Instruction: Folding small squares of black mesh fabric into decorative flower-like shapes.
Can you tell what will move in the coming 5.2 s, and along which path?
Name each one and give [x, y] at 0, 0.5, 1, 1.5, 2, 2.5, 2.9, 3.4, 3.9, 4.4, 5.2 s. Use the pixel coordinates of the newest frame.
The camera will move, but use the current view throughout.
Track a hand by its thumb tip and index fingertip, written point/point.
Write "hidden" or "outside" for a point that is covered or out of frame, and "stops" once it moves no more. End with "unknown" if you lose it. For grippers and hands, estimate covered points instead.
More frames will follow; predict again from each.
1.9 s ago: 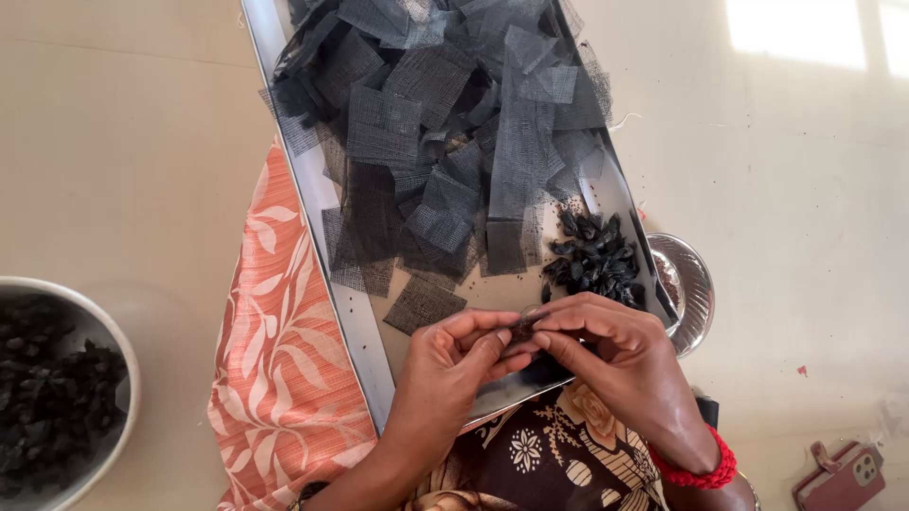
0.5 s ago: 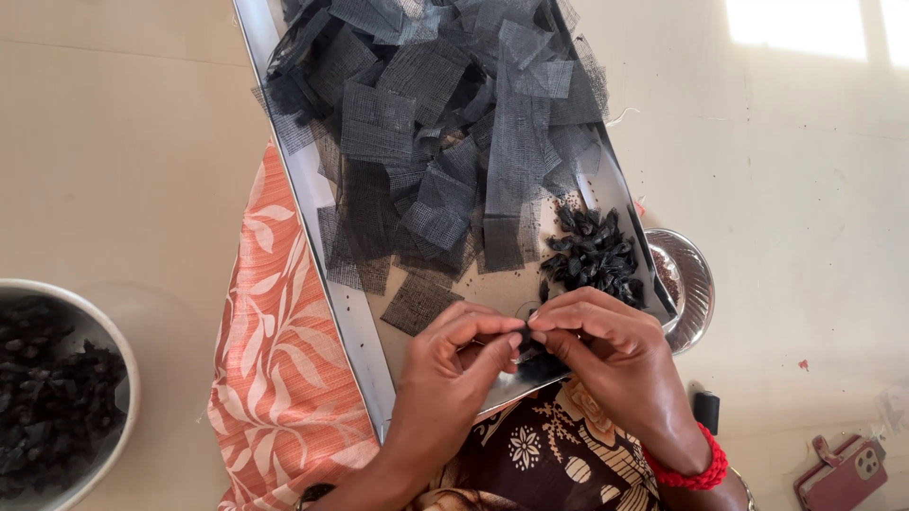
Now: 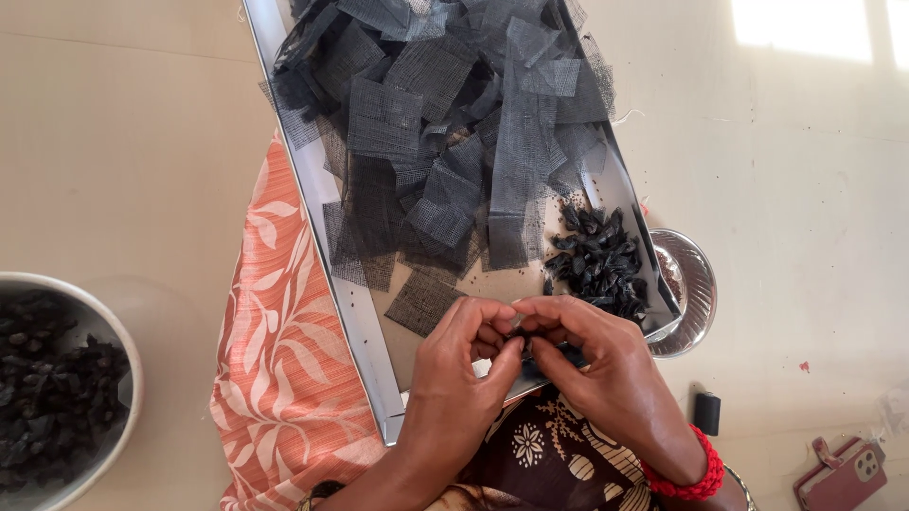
black mesh square: [520, 332] [530, 331] [536, 334] [519, 343] [532, 331] [536, 338] [544, 343] [538, 337] [540, 340] [535, 348] [545, 347]
left hand: [519, 345]/[511, 319] [518, 335]/[516, 309] [523, 340]/[533, 328] [517, 344]/[512, 330] [529, 341]/[533, 322] [527, 341]/[534, 331] [533, 353]/[543, 341] [527, 338]/[537, 329] [540, 356]/[543, 330] [527, 354]/[532, 344] [535, 350]/[548, 344]
right hand: [534, 342]/[523, 309] [542, 339]/[531, 320] [553, 340]/[541, 325] [542, 351]/[522, 338] [549, 330]/[544, 324] [547, 351]/[543, 330] [562, 341]/[551, 331] [557, 344]/[555, 321] [560, 338]/[562, 319] [554, 367]/[540, 342] [558, 356]/[553, 340]

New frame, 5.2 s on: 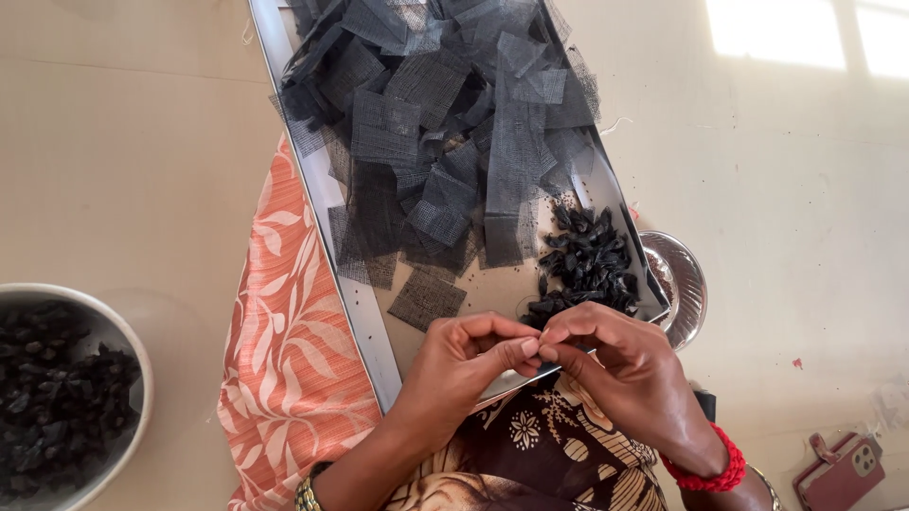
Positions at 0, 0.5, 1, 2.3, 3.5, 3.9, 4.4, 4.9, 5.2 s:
black mesh square: [426, 301] [426, 301] [434, 297] [495, 320] [508, 327] [503, 333] [507, 337] stops
left hand: [532, 345]/[544, 340] [537, 355]/[541, 340] [441, 301]/[438, 274] [490, 308]/[505, 303] [495, 318]/[517, 317] [497, 323]/[521, 322] stops
right hand: [554, 352]/[549, 336] [560, 344]/[554, 322] [485, 330]/[479, 304] [688, 244]/[687, 232] [692, 276]/[685, 266] [536, 333]/[517, 318] [539, 337]/[523, 327] [545, 329]/[529, 315] [550, 326]/[533, 309]

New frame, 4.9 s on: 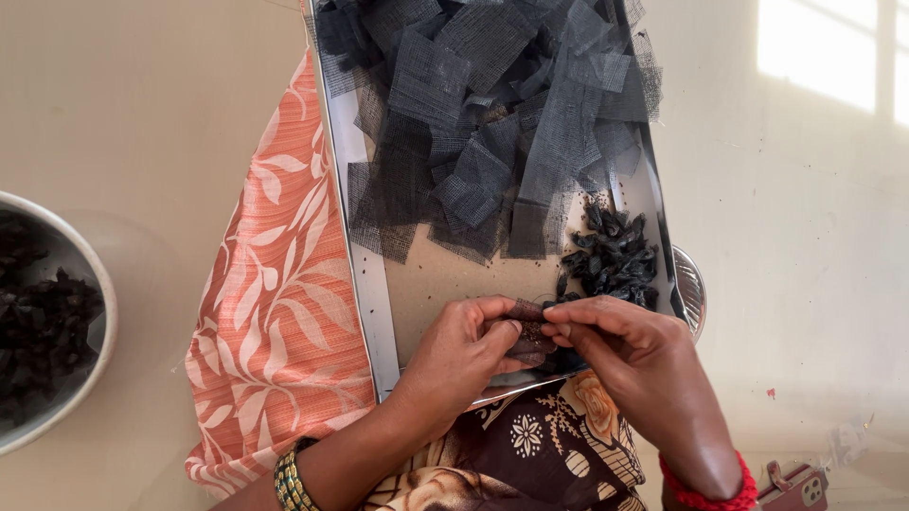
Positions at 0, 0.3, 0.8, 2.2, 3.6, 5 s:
right hand: [570, 331]/[555, 314] [578, 329]/[562, 308] [572, 343]/[552, 317] [553, 323]/[544, 301] [556, 328]/[548, 309] [565, 329]/[555, 310]

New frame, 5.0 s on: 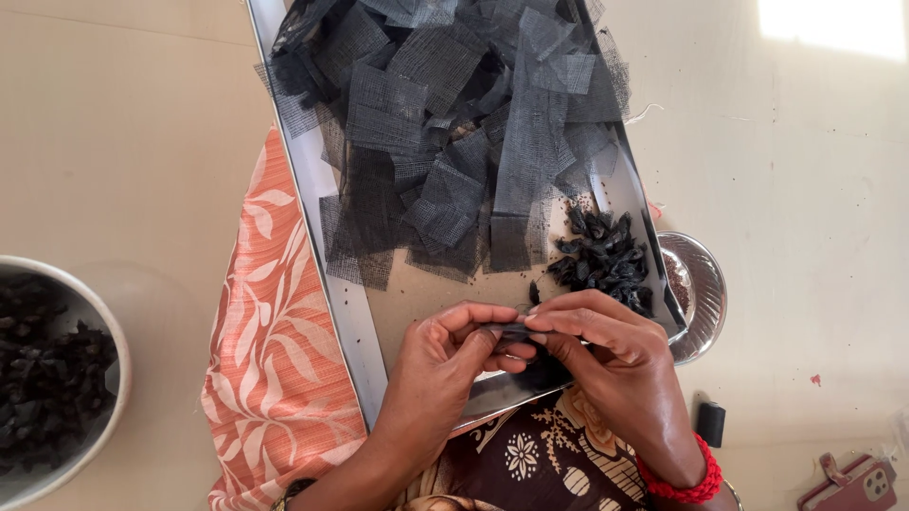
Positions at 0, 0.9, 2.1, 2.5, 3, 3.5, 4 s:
black mesh square: [513, 332] [520, 336] [532, 331] [538, 341] [530, 346] [533, 341] [536, 354]
left hand: [495, 323]/[518, 319] [502, 330]/[517, 318] [516, 344]/[519, 317] [521, 344]/[518, 329] [520, 341]/[530, 331] [522, 345]/[530, 330] [527, 361]/[533, 350]
right hand: [545, 338]/[533, 320] [548, 340]/[537, 326] [552, 339]/[539, 321] [551, 346]/[536, 329] [539, 361]/[529, 332] [548, 348]/[535, 329] [551, 367]/[545, 352]

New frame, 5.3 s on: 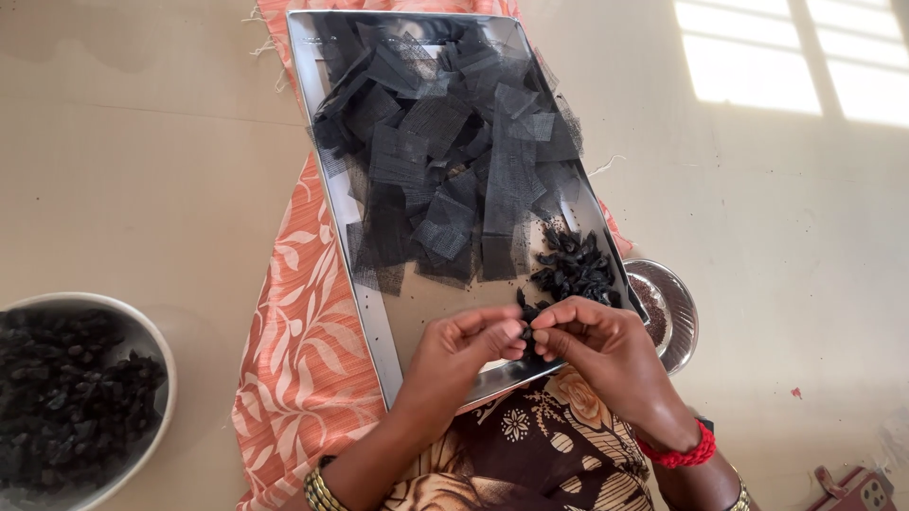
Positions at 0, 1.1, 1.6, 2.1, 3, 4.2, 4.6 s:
black mesh square: hidden hidden hidden hidden [502, 309] [522, 322] [519, 325]
bunch of black mesh pieces: [446, 236] [446, 236] [449, 235] [445, 243] [441, 263] stops
left hand: [510, 328]/[521, 316] [501, 327]/[511, 319] [499, 337]/[510, 331] [494, 330]/[504, 325] [497, 308]/[502, 303] [509, 320]/[530, 314] [511, 324]/[529, 320]
right hand: [542, 339]/[532, 330] [525, 278]/[522, 260] [468, 255]/[456, 236] [443, 265]/[436, 208] [534, 296]/[530, 287] [626, 329]/[624, 330] [691, 299]/[681, 287]

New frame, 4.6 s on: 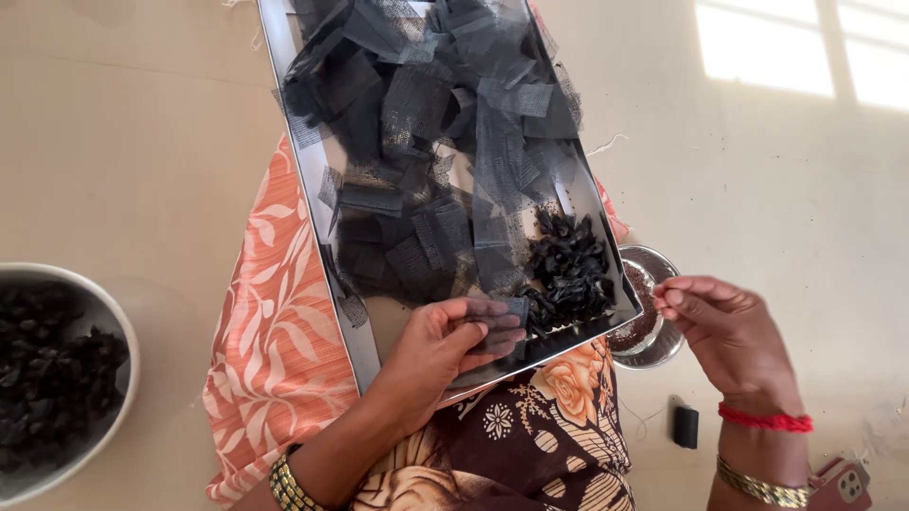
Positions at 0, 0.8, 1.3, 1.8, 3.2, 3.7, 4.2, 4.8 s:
right hand: [678, 298]/[668, 285] [517, 330]/[501, 323] [521, 332]/[507, 317] [543, 319]/[525, 299] [609, 311]/[591, 295] [528, 333]/[516, 311] [666, 279]/[653, 255] [527, 340]/[516, 325]

